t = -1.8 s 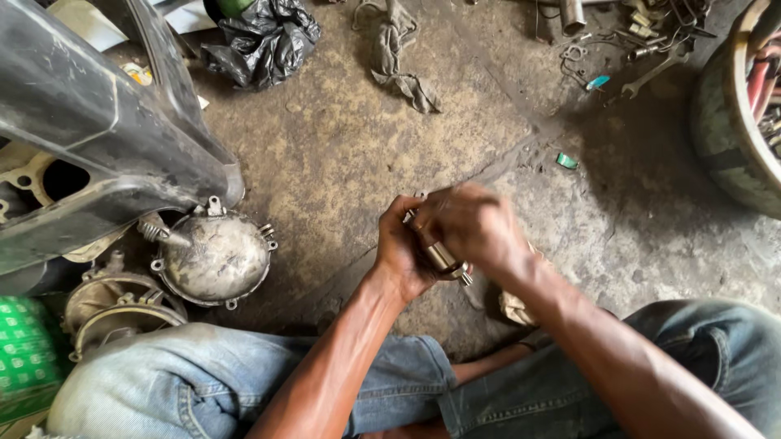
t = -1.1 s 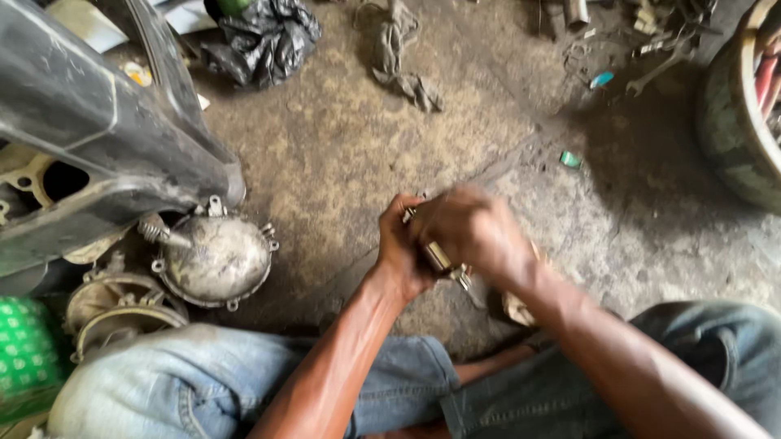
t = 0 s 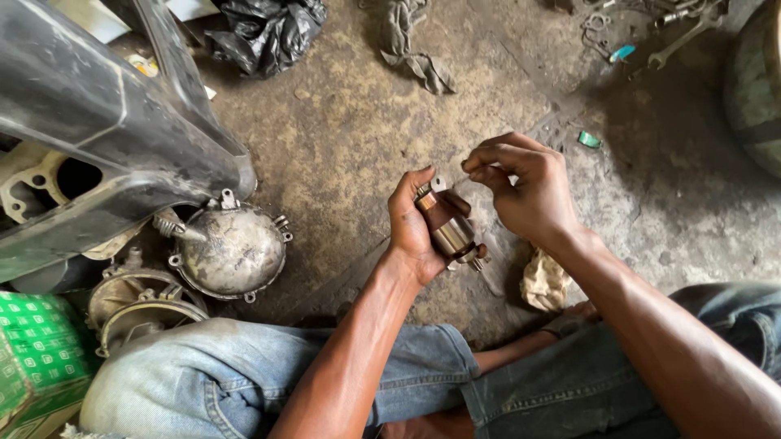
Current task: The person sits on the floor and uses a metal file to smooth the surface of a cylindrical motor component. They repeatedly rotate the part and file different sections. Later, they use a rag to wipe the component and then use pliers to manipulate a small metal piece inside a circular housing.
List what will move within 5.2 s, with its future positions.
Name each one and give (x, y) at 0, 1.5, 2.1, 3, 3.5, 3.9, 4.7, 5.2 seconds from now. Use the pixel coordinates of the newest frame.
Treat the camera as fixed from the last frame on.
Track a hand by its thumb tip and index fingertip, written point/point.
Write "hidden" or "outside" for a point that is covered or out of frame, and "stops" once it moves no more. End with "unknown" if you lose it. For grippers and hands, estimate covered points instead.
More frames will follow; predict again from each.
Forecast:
cylindrical motor armature: (447, 227) (451, 246) (451, 244) (446, 248) (450, 241) (449, 241) (442, 230) (452, 240)
left hand: (426, 167)/(459, 199) (435, 191)/(449, 202) (432, 194)/(448, 206) (430, 191)/(448, 206) (428, 188)/(434, 201) (430, 190)/(437, 199) (428, 182)/(449, 198) (435, 191)/(447, 200)
right hand: (487, 171)/(470, 165) (463, 205)/(439, 218) (460, 183)/(444, 197) (457, 208)/(430, 220) (463, 204)/(438, 208) (476, 204)/(439, 215) (445, 190)/(446, 199) (456, 182)/(454, 211)

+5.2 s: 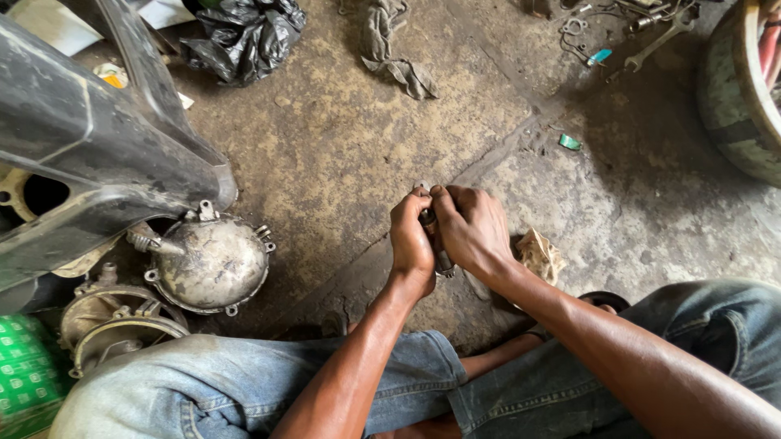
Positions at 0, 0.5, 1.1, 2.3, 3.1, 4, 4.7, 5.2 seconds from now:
cylindrical motor armature: (439, 246) (435, 236) (436, 236) (421, 234) (440, 243) (449, 249) (443, 250) (441, 250)
left hand: (421, 198)/(433, 207) (420, 207)/(431, 219) (422, 203)/(437, 219) (401, 178)/(424, 200) (421, 199)/(440, 215) stops
right hand: (441, 188)/(441, 218) (446, 193)/(443, 226) (450, 193)/(446, 228) (479, 148)/(477, 194) (448, 188)/(450, 227) (454, 189)/(450, 220) (450, 188)/(451, 224) (451, 201)/(445, 227)

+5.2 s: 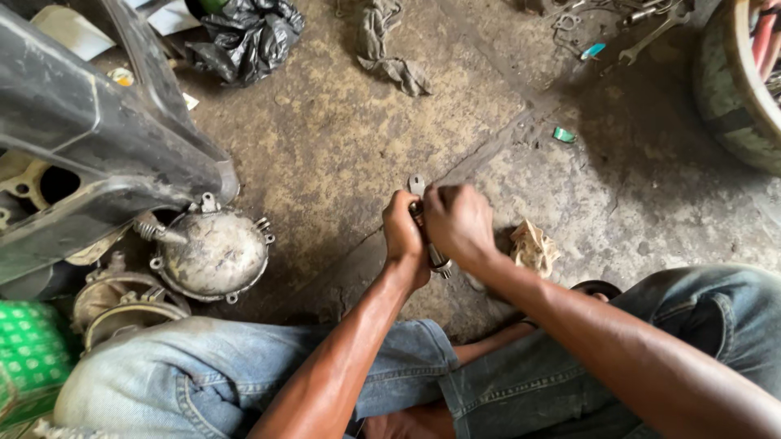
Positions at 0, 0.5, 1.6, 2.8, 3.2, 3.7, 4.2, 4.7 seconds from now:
cylindrical motor armature: (431, 243) (429, 243) (417, 230) (420, 223) (420, 229) stops
left hand: (410, 200)/(420, 211) (409, 201)/(422, 215) (397, 172)/(426, 193) (396, 183)/(424, 193) (397, 180)/(422, 190) (397, 174)/(419, 187) (395, 173)/(421, 185) (392, 179)/(418, 190)
right hand: (439, 195)/(434, 221) (433, 188)/(435, 214) (468, 112)/(464, 145) (440, 176)/(425, 180) (433, 190)/(415, 192) (426, 193)/(406, 199) (439, 185)/(413, 191) (432, 190)/(408, 201)

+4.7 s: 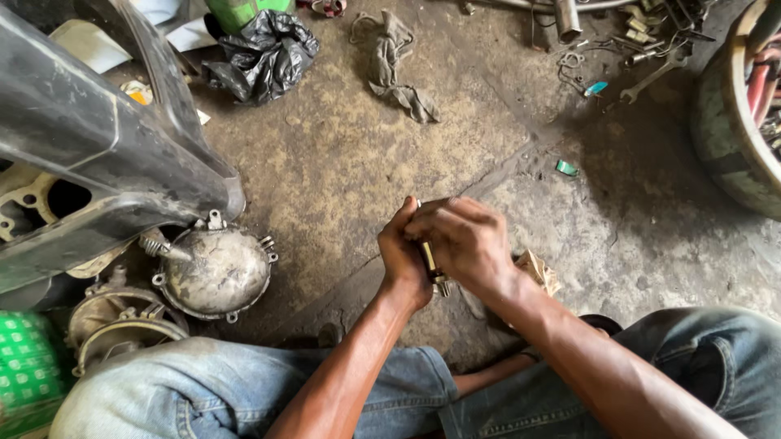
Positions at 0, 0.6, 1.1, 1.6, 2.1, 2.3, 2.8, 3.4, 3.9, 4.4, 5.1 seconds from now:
cylindrical motor armature: (431, 255) (430, 246) (424, 243) (420, 242) (423, 253) (424, 255) (425, 260) (433, 254) (428, 264) stops
small dark piece of sandpaper: hidden hidden (453, 200) (413, 204) (414, 216) hidden hidden hidden hidden hidden hidden
left hand: (402, 202)/(428, 214) (407, 207)/(428, 222) (403, 197)/(434, 214) (397, 190)/(418, 212) (402, 211)/(415, 219) (401, 210)/(414, 218) (405, 204)/(422, 218) (405, 207)/(428, 217) (408, 207)/(430, 209) (407, 212)/(446, 203) (403, 208)/(443, 198)
right hand: (442, 215)/(418, 225) (458, 200)/(435, 203) (478, 194)/(457, 191) (435, 206)/(425, 201) (447, 207)/(426, 211) (455, 209)/(424, 211) (430, 231)/(413, 232) (440, 219)/(423, 220) (432, 244)/(414, 235) (432, 221)/(418, 231) (446, 220)/(420, 224)

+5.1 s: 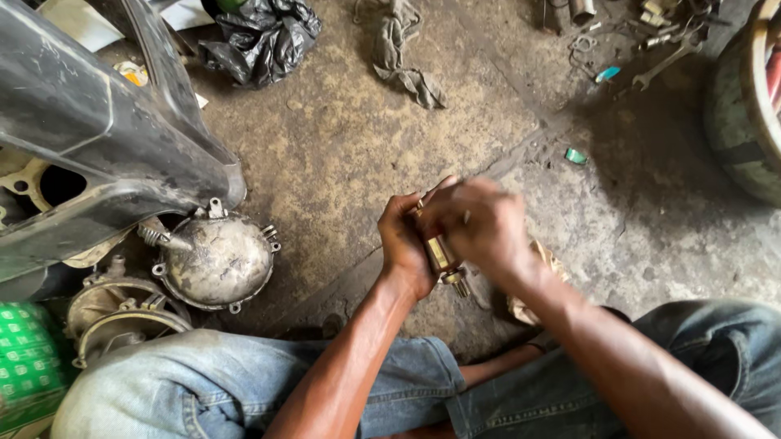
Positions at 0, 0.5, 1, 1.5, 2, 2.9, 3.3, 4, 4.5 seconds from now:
cylindrical motor armature: (438, 250) (438, 252) (440, 253) (438, 248) (403, 222) (418, 236) (394, 239) hidden hidden
crumpled beige rag: (535, 282) (535, 282) (535, 282) (535, 282) (535, 282) (535, 282) (600, 372) (456, 284) (469, 291)
small dark piece of sandpaper: hidden hidden hidden (446, 194) (450, 197) (453, 237) stops
left hand: (412, 196)/(452, 185) (412, 188)/(458, 193) (414, 196)/(444, 202) (419, 196)/(457, 179) (383, 181)/(398, 191) (442, 228)/(433, 220) (418, 255)/(412, 218) (408, 271)/(406, 204) (397, 269)/(435, 175)
right hand: (456, 208)/(430, 212) (456, 208)/(431, 208) (454, 199)/(433, 201) (477, 196)/(457, 195) (467, 199)/(460, 190) (489, 206)/(478, 200) (530, 281)/(523, 259) (440, 210)/(438, 182) (438, 208)/(427, 226)

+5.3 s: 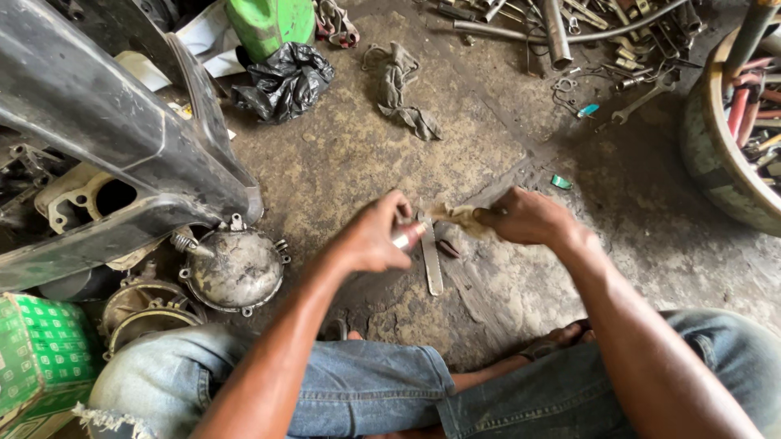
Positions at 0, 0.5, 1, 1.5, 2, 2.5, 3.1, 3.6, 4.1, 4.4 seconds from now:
cylindrical motor armature: (405, 238) (400, 211) (390, 193) (377, 216) (388, 222) (387, 222) (389, 219) (390, 223) (370, 207) (374, 203)
crumpled beige rag: (464, 219) (493, 276) stops
small dark piece of sandpaper: (448, 249) (445, 247) (448, 192) (405, 222) (410, 229) (407, 232) hidden hidden (421, 217) (406, 231)
left hand: (408, 266)/(407, 216) (397, 234)/(410, 189) (373, 184)/(390, 164) (365, 168)/(381, 187) (389, 197)/(393, 195) (388, 199)/(389, 195) (393, 199)/(395, 193) (387, 198)/(392, 192) (363, 188)/(374, 184) (367, 181)/(378, 175)
right hand: (478, 220)/(497, 237) (447, 247)/(451, 234) (456, 197)/(449, 187) (428, 220)/(420, 211) (437, 227)/(412, 233) (440, 233)/(412, 235) (439, 232)/(410, 241) (443, 230)/(413, 236) (435, 219)/(432, 221) (422, 216)/(420, 221)

